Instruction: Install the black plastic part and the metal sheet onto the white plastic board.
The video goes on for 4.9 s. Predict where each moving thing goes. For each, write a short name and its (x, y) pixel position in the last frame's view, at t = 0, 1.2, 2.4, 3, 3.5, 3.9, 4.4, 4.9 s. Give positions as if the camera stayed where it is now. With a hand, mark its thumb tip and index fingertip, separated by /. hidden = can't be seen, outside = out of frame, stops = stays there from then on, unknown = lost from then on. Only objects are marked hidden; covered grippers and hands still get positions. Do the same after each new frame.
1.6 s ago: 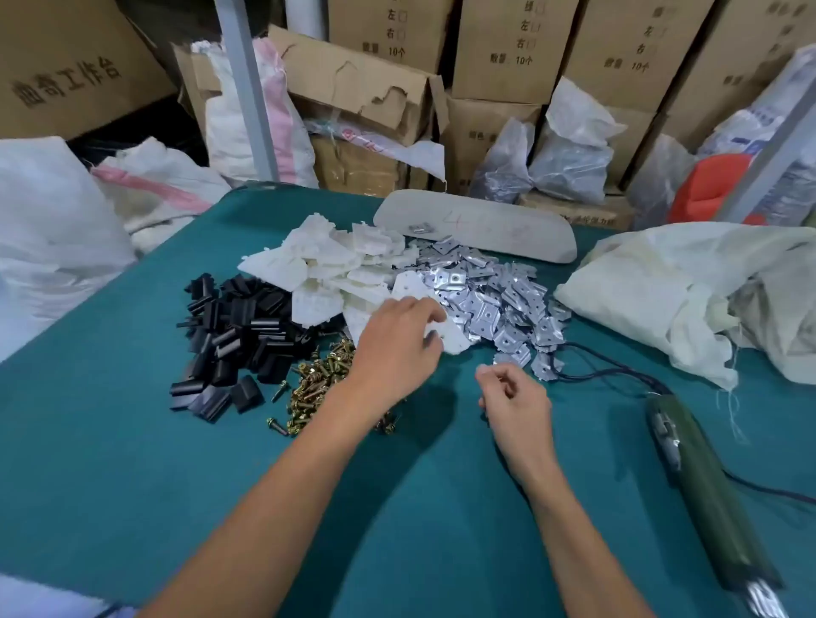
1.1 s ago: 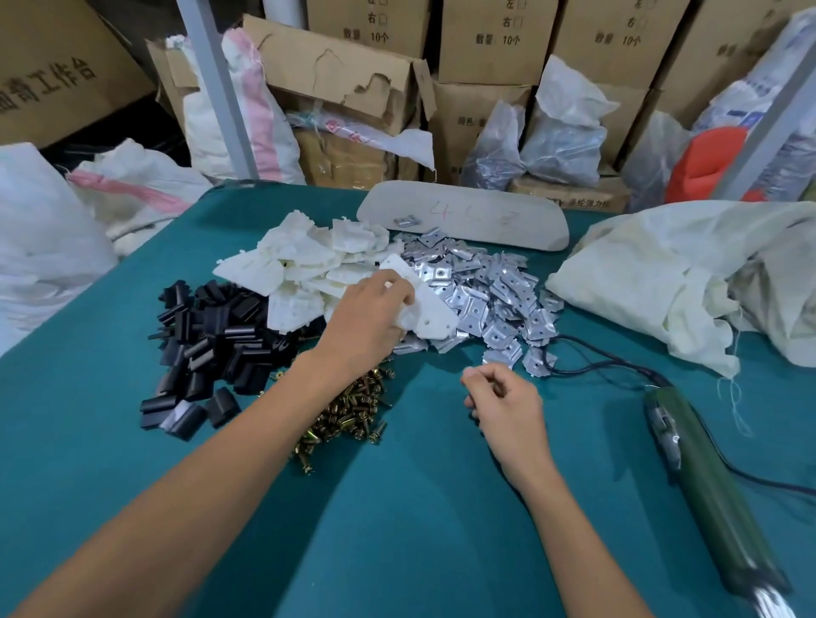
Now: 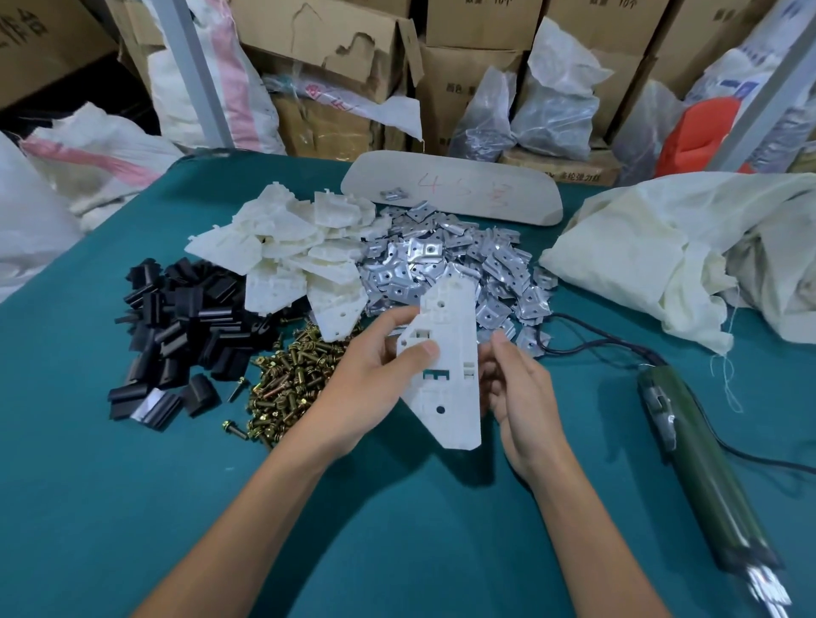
white plastic board: (444, 362) (442, 446) (442, 446) (442, 446) (442, 446) (447, 462) (430, 427) (446, 424)
black plastic clip: hidden hidden (328, 321) (365, 348) (390, 367) (424, 349) (468, 325) (477, 370)
left hand: (432, 343)/(435, 313) (232, 306)/(211, 284) (361, 300)/(359, 311) (418, 328)/(413, 314) (441, 418)/(403, 406) (454, 422)/(428, 403) (433, 392)/(415, 372) (448, 383)/(447, 354)
right hand: (491, 329)/(464, 356) (456, 369)/(453, 367) (460, 358)/(454, 350) (459, 374)/(455, 363) (396, 351)/(398, 349) (375, 369)/(395, 358) (469, 326)/(475, 317) (476, 368)/(462, 351)

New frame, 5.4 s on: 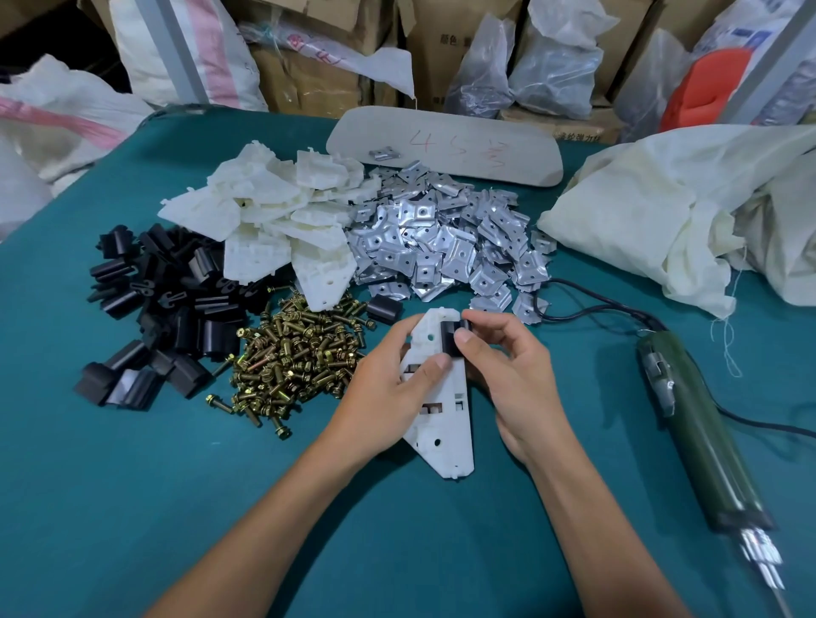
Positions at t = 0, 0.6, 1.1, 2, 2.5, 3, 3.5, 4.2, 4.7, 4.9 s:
white plastic board: (437, 395) (437, 401) (434, 397) (428, 376) (426, 379) (452, 414) (461, 420) stops
black plastic clip: (453, 336) (452, 348) (449, 340) (433, 318) (432, 321) (468, 356) (476, 360) (489, 367) stops
black plastic clip: (384, 308) (378, 309) (414, 268) (476, 406) (455, 413) (478, 461) (486, 461) stops
left hand: (445, 351)/(438, 316) (451, 351)/(443, 322) (445, 349)/(434, 316) (421, 333)/(415, 313) (421, 333)/(414, 310) (462, 367)/(446, 327) (502, 335)/(463, 296) (469, 297)/(441, 278) (420, 331)/(387, 314) (410, 321)/(387, 307)
right hand: (456, 333)/(461, 317) (378, 306)/(375, 295) (434, 267)/(409, 230) (478, 396)/(458, 379) (457, 401)/(465, 388) (492, 357)/(507, 403) (520, 344)/(513, 378) (522, 342)/(513, 378) (516, 345)/(505, 378) (504, 347)/(500, 371)

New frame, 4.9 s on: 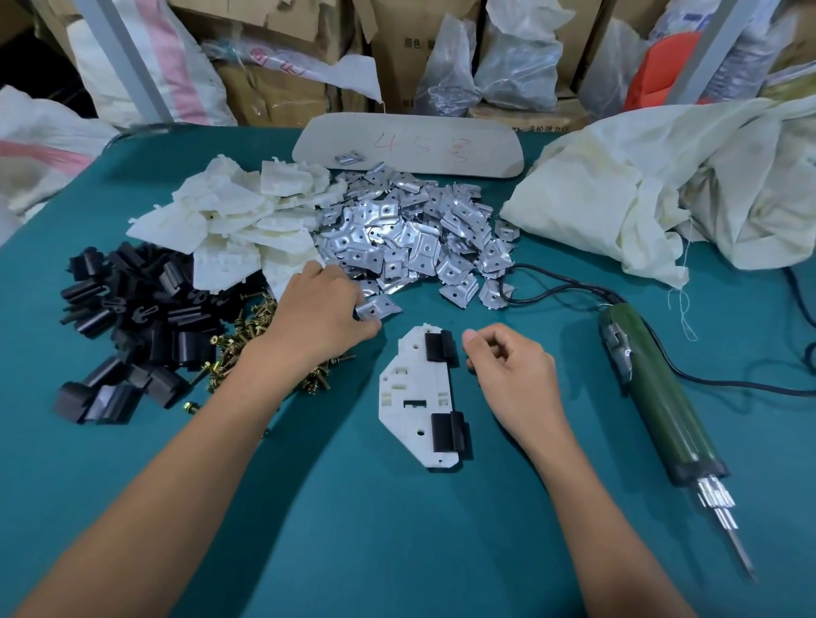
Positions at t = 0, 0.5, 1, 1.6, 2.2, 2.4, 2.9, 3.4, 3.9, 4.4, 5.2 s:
white plastic board: (418, 396) (418, 396) (418, 396) (416, 387) (412, 387) (411, 388) (399, 389) (403, 388) (425, 388) stops
black plastic clip: (440, 345) (440, 345) (440, 345) (457, 330) (455, 329) (450, 329) (445, 335) (446, 332) (453, 341) stops
black plastic clip: (447, 432) (447, 432) (447, 432) (440, 434) (432, 436) (431, 437) (415, 436) (422, 435) (456, 424) stops
silver metal sheet: (377, 308) (414, 339) (426, 343) (437, 328) (429, 330) (426, 328) (419, 331) (420, 329) (429, 337) stops
left hand: (381, 315)/(359, 304) (409, 353)/(410, 317) (416, 361)/(422, 324) (418, 335)/(426, 354) (405, 336)/(420, 358) (404, 334)/(424, 348) (392, 324)/(425, 330) (391, 326)/(424, 335) (406, 300)/(411, 305) (418, 261)/(429, 234) (377, 324)/(352, 311)
right hand: (470, 331)/(469, 355) (463, 337)/(452, 349) (453, 343)/(446, 334) (451, 337)/(457, 321) (442, 337)/(449, 314) (439, 337)/(445, 308) (438, 365)/(441, 310) (434, 359)/(444, 309) (454, 339)/(461, 317) (469, 326)/(468, 318) (478, 344)/(470, 337)

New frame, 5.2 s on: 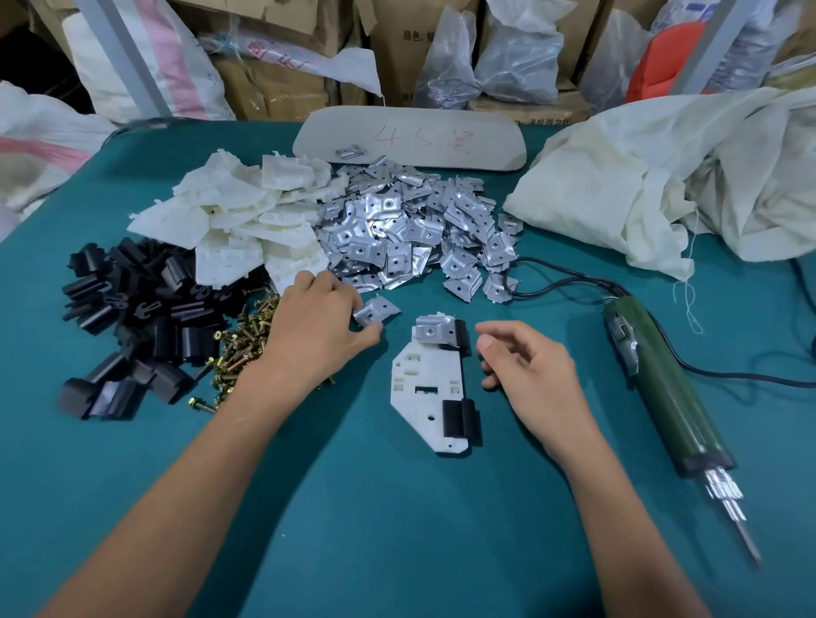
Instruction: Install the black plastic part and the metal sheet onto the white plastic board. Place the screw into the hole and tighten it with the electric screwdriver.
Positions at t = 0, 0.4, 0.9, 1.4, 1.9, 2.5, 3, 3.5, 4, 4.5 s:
white plastic board: (428, 385) (428, 385) (428, 385) (428, 385) (427, 306) (423, 317) (425, 321) (444, 371) (434, 384) (434, 384)
black plastic clip: (459, 335) (459, 335) (459, 335) (459, 335) (460, 255) (453, 259) (444, 265) (389, 405) (389, 416) (389, 416)
black plastic clip: (459, 418) (459, 418) (459, 418) (463, 379) (468, 341) (466, 348) (474, 344) (489, 403) (483, 417) (483, 417)
silver metal sheet: (436, 331) (436, 331) (436, 331) (436, 331) (438, 250) (429, 257) (419, 264) hidden hidden hidden
silver metal sheet: (376, 311) (427, 402) (441, 413) (440, 414) (443, 347) (438, 356) (451, 353) hidden hidden hidden
left hand: (381, 319)/(356, 306) (423, 425)/(424, 382) (439, 435)/(439, 392) (443, 441)/(439, 400) (436, 364)/(423, 325) (429, 377)/(413, 344) (421, 371)/(407, 291) (445, 348)/(443, 349) (348, 319)/(354, 326) (289, 326)/(287, 318)
right hand: (483, 338)/(475, 331) (493, 399)/(477, 397) (477, 408)/(465, 403) (462, 413)/(467, 404) (456, 351)/(465, 329) (455, 359)/(462, 333) (465, 357)/(468, 331) (524, 313)/(492, 330) (446, 331)/(439, 325) (318, 322)/(314, 327)

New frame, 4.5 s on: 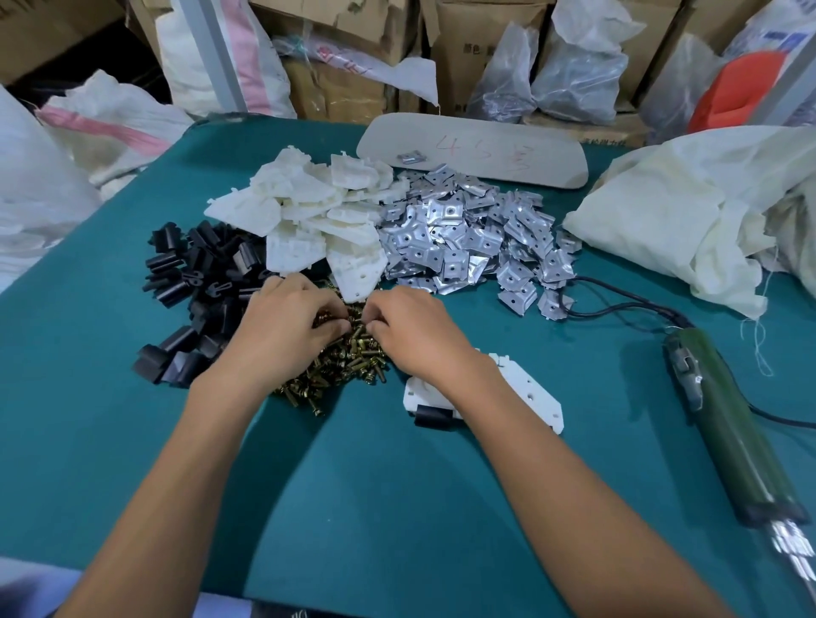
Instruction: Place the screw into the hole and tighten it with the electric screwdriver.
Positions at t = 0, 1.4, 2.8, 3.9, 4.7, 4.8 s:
green electric screwdriver: (731, 426) (731, 426) (731, 426) (744, 243) (686, 226) (687, 230)
left hand: (348, 319)/(345, 311) (448, 377)/(453, 364) (450, 388)/(449, 327) (516, 427)/(492, 347) stops
right hand: (375, 318)/(369, 323) (523, 398)/(522, 391) (605, 386)/(612, 358) (653, 233)/(644, 255) (591, 220)/(618, 231) (591, 233)/(605, 239)

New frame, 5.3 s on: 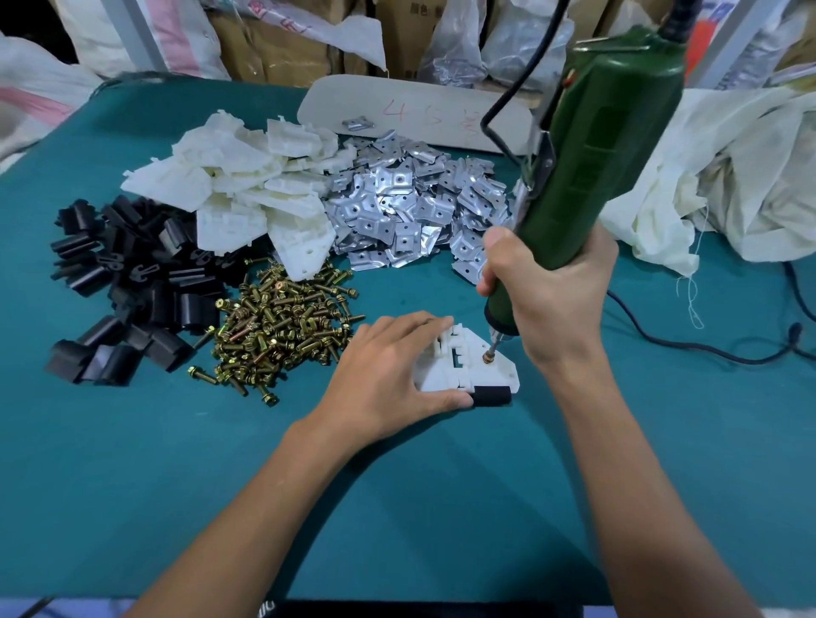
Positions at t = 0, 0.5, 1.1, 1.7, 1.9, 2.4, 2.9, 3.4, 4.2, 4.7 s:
white plastic board: (447, 362) (447, 362) (447, 362) (453, 398) (455, 402) (420, 363) (470, 386) (466, 377) (461, 346) (461, 346)
black plastic clip: (491, 395) (491, 395) (491, 395) (473, 448) (475, 453) (464, 393) (516, 404) (506, 354) (489, 320) (489, 320)
brass screw: (488, 357) (488, 357) (486, 362) (491, 409) (491, 414) (453, 356) (426, 340) hidden hidden hidden
brass screw: hidden hidden hidden hidden hidden hidden (493, 418) (503, 376) (496, 346) (496, 346)
green electric screwdriver: (580, 189) (582, 196) (585, 199) (562, 225) (575, 238) (625, 193) (717, 252) (724, 242) (648, 173) (616, 177)
left hand: (472, 394)/(447, 318) (470, 395)/(446, 318) (470, 397)/(445, 316) (460, 434)/(452, 341) (457, 440)/(456, 346) (450, 409)/(416, 320) (468, 346)/(387, 358) (511, 412)/(462, 337) (494, 365)/(455, 328) (496, 363)/(454, 325)
right hand: (490, 227)/(511, 246) (491, 222)/(510, 246) (501, 219)/(521, 238) (507, 244)/(493, 251) (585, 224)/(511, 238) (575, 218)/(596, 201) (731, 232)/(667, 237) (652, 220)/(624, 259) (549, 183)/(556, 217) (524, 209)/(531, 238)

